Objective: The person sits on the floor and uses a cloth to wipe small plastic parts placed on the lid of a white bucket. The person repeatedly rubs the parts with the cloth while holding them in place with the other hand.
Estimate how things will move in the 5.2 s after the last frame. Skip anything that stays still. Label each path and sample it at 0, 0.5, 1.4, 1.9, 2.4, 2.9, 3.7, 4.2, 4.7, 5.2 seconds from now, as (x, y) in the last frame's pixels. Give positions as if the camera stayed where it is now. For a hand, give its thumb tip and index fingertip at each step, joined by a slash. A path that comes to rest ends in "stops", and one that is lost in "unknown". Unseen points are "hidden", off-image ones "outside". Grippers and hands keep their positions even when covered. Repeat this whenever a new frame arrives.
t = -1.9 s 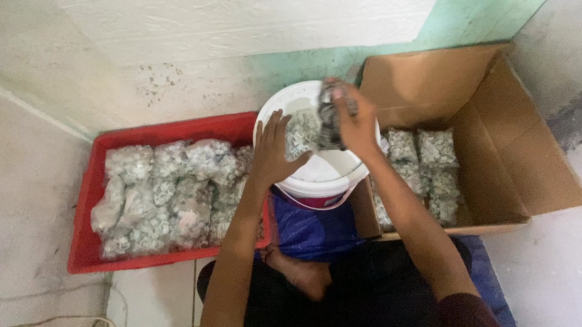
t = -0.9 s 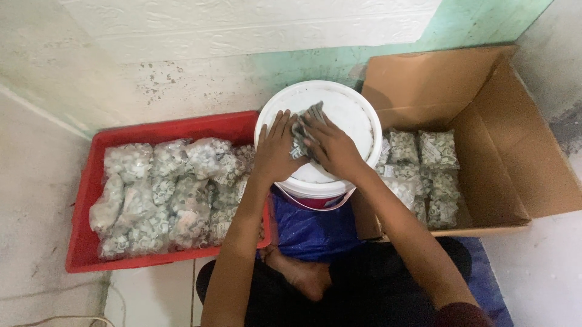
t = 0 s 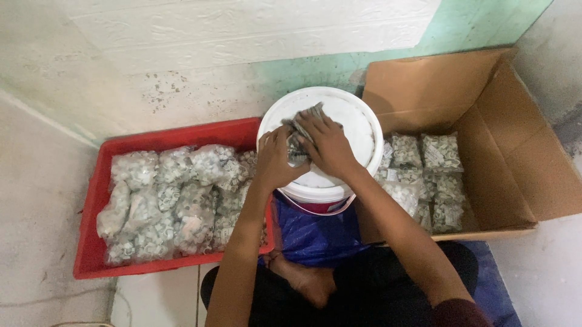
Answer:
grey checked cloth: (306, 130) (344, 129) (337, 131) (346, 131) (337, 128) stops
clear bag of small plastic parts: (297, 151) (308, 141) (309, 149) (311, 146) (297, 135) (300, 144) (301, 148) (303, 147) (303, 139) (303, 146)
left hand: (309, 162)/(294, 132) (314, 162)/(301, 136) (321, 163)/(309, 124) (318, 163)/(295, 133) (296, 135)/(282, 133) (300, 131)/(293, 124) (300, 142)/(289, 124) (297, 139)/(284, 120) (300, 139)/(287, 123) (306, 161)/(298, 133)
right hand: (299, 135)/(295, 116) (355, 113)/(352, 105) (357, 113)/(354, 102) (342, 139)/(340, 115) (327, 126)/(335, 119) (313, 134)/(314, 144) (308, 143)/(309, 134) (308, 142)/(309, 136) (308, 139)/(315, 139) (322, 151)/(307, 132)

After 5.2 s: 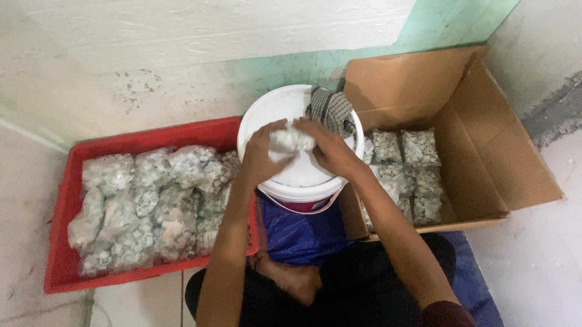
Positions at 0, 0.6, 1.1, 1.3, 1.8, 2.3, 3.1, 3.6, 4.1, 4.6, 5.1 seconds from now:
grey checked cloth: (330, 112) (326, 107) (308, 130) (303, 113) (319, 142) (295, 114) (299, 122) (331, 143) (296, 133) (298, 110) (310, 127)
clear bag of small plastic parts: (291, 140) (299, 145) (299, 148) (298, 150) (295, 142) (294, 147) (295, 148) (295, 139) (295, 140) (296, 142) (293, 138)
left hand: (294, 156)/(285, 127) (309, 164)/(296, 124) (311, 169)/(292, 119) (315, 170)/(291, 123) (292, 158)/(292, 129) (308, 159)/(292, 126) (307, 158)/(291, 127) (306, 159)/(289, 121) (303, 164)/(288, 115) (315, 164)/(288, 118) (308, 159)/(289, 118)
right hand: (310, 144)/(295, 126) (326, 97)/(333, 88) (297, 154)/(294, 131) (291, 112)/(296, 103) (326, 161)/(320, 148) (292, 112)/(295, 91) (301, 120)/(292, 109) (335, 132)/(333, 123) (298, 154)/(292, 140) (302, 112)/(301, 103) (317, 111)/(315, 101)

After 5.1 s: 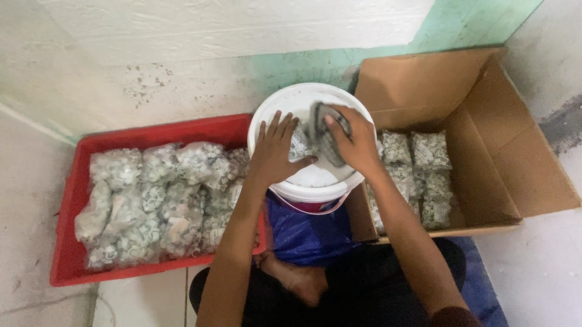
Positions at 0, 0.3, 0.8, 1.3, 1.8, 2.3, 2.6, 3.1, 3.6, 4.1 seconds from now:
grey checked cloth: (326, 133) (304, 131) (298, 119) (317, 160) (326, 138) (309, 150) (302, 120) (320, 165) (342, 131) (315, 139)
left hand: (316, 162)/(298, 120) (305, 162)/(290, 118) (311, 160)/(288, 128) (294, 162)/(288, 119) (311, 163)/(292, 123) (302, 169)/(290, 121) (313, 165)/(290, 126) (298, 164)/(291, 123) (299, 160)/(298, 126) (306, 163)/(294, 124)
right hand: (328, 113)/(326, 104) (301, 139)/(300, 124) (294, 113)/(292, 103) (325, 175)/(312, 161) (333, 121)/(325, 106) (310, 166)/(299, 149) (294, 118)/(291, 106) (331, 178)/(317, 167) (350, 120)/(346, 108) (306, 160)/(302, 147)

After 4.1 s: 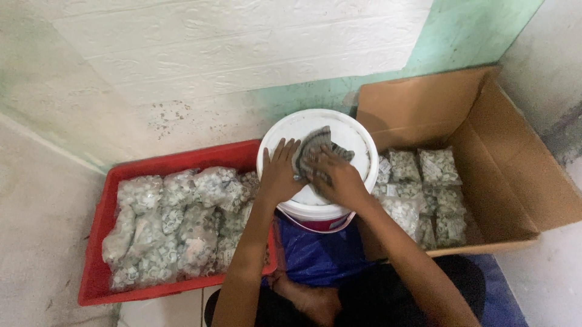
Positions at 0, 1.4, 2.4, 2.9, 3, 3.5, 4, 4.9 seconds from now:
grey checked cloth: (317, 154) (353, 155) (310, 138) (326, 168) (334, 176) (361, 143) (322, 152) (336, 171)
clear bag of small plastic parts: hidden (304, 152) (304, 164) (307, 151) (309, 156) (313, 159) (303, 169) (309, 157)
right hand: (310, 174)/(306, 162) (362, 144)/(356, 133) (298, 133)/(300, 126) (328, 188)/(314, 174) (340, 188)/(326, 175) (369, 130)/(364, 119) (314, 169)/(309, 154) (341, 196)/(327, 185)

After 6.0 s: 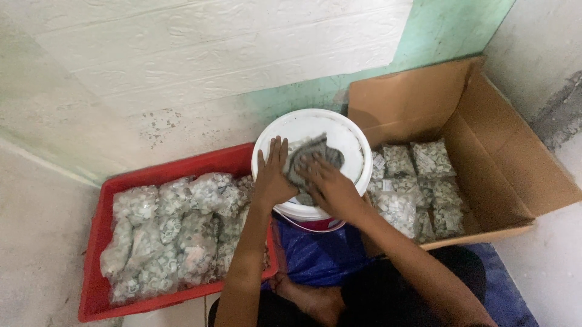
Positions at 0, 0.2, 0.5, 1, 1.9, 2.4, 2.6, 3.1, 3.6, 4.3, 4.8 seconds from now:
grey checked cloth: (311, 163) (307, 158) (304, 130) (330, 174) (308, 145) (310, 150) (309, 136) (329, 167) (310, 148) (352, 158) (309, 156)
clear bag of small plastic parts: (293, 153) (295, 158) (299, 166) (298, 158) (296, 168) (301, 166) (303, 165) (303, 165) (298, 172) (306, 158) (305, 158)
left hand: (296, 189)/(286, 139) (301, 185)/(288, 141) (316, 182)/(284, 142) (308, 180)/(284, 141) (305, 178)/(292, 144) (303, 178)/(293, 152) (315, 175)/(295, 149) (314, 186)/(296, 141) (313, 183)/(295, 144) (301, 181)/(299, 146) (298, 180)/(293, 147)
right hand: (308, 184)/(297, 169) (297, 163)/(292, 151) (285, 132)/(286, 126) (339, 187)/(327, 177) (291, 142)/(297, 131) (296, 145)/(297, 135) (291, 129)/(299, 122) (315, 172)/(311, 155) (295, 144)/(298, 133) (357, 143)/(351, 137) (293, 145)/(294, 134)

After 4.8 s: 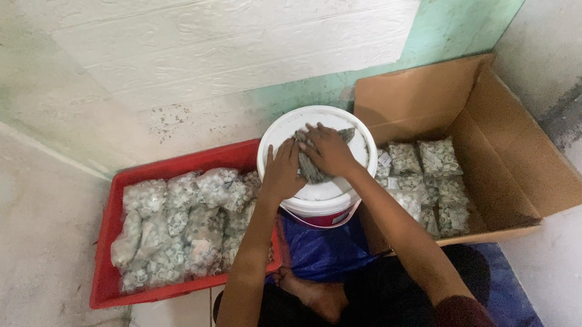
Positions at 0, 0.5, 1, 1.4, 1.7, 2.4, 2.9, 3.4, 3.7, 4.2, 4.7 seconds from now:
grey checked cloth: (315, 153) (316, 155) (340, 177) (365, 152) (322, 144) (305, 146) (321, 172) (368, 132) (337, 130) (315, 157) (307, 136)
clear bag of small plastic parts: (310, 155) (310, 155) (309, 155) (307, 151) (303, 157) (299, 168) (303, 150) (307, 155) (308, 157) (299, 166) (301, 162)
left hand: (303, 176)/(299, 143) (311, 176)/(300, 142) (314, 168)/(294, 141) (308, 162)/(293, 139) (319, 177)/(299, 140) (312, 177)/(293, 139) (308, 176)/(294, 134) (309, 168)/(300, 140) (319, 174)/(300, 137) (310, 173)/(299, 142) (314, 172)/(296, 144)
right hand: (299, 142)/(300, 131) (301, 137)/(299, 128) (333, 187)/(329, 154) (372, 148)/(383, 131) (323, 129)/(324, 120) (299, 135)/(295, 125) (317, 180)/(310, 166) (382, 144)/(395, 123) (350, 131)/(342, 109) (318, 166)/(307, 152) (312, 150)/(303, 139)

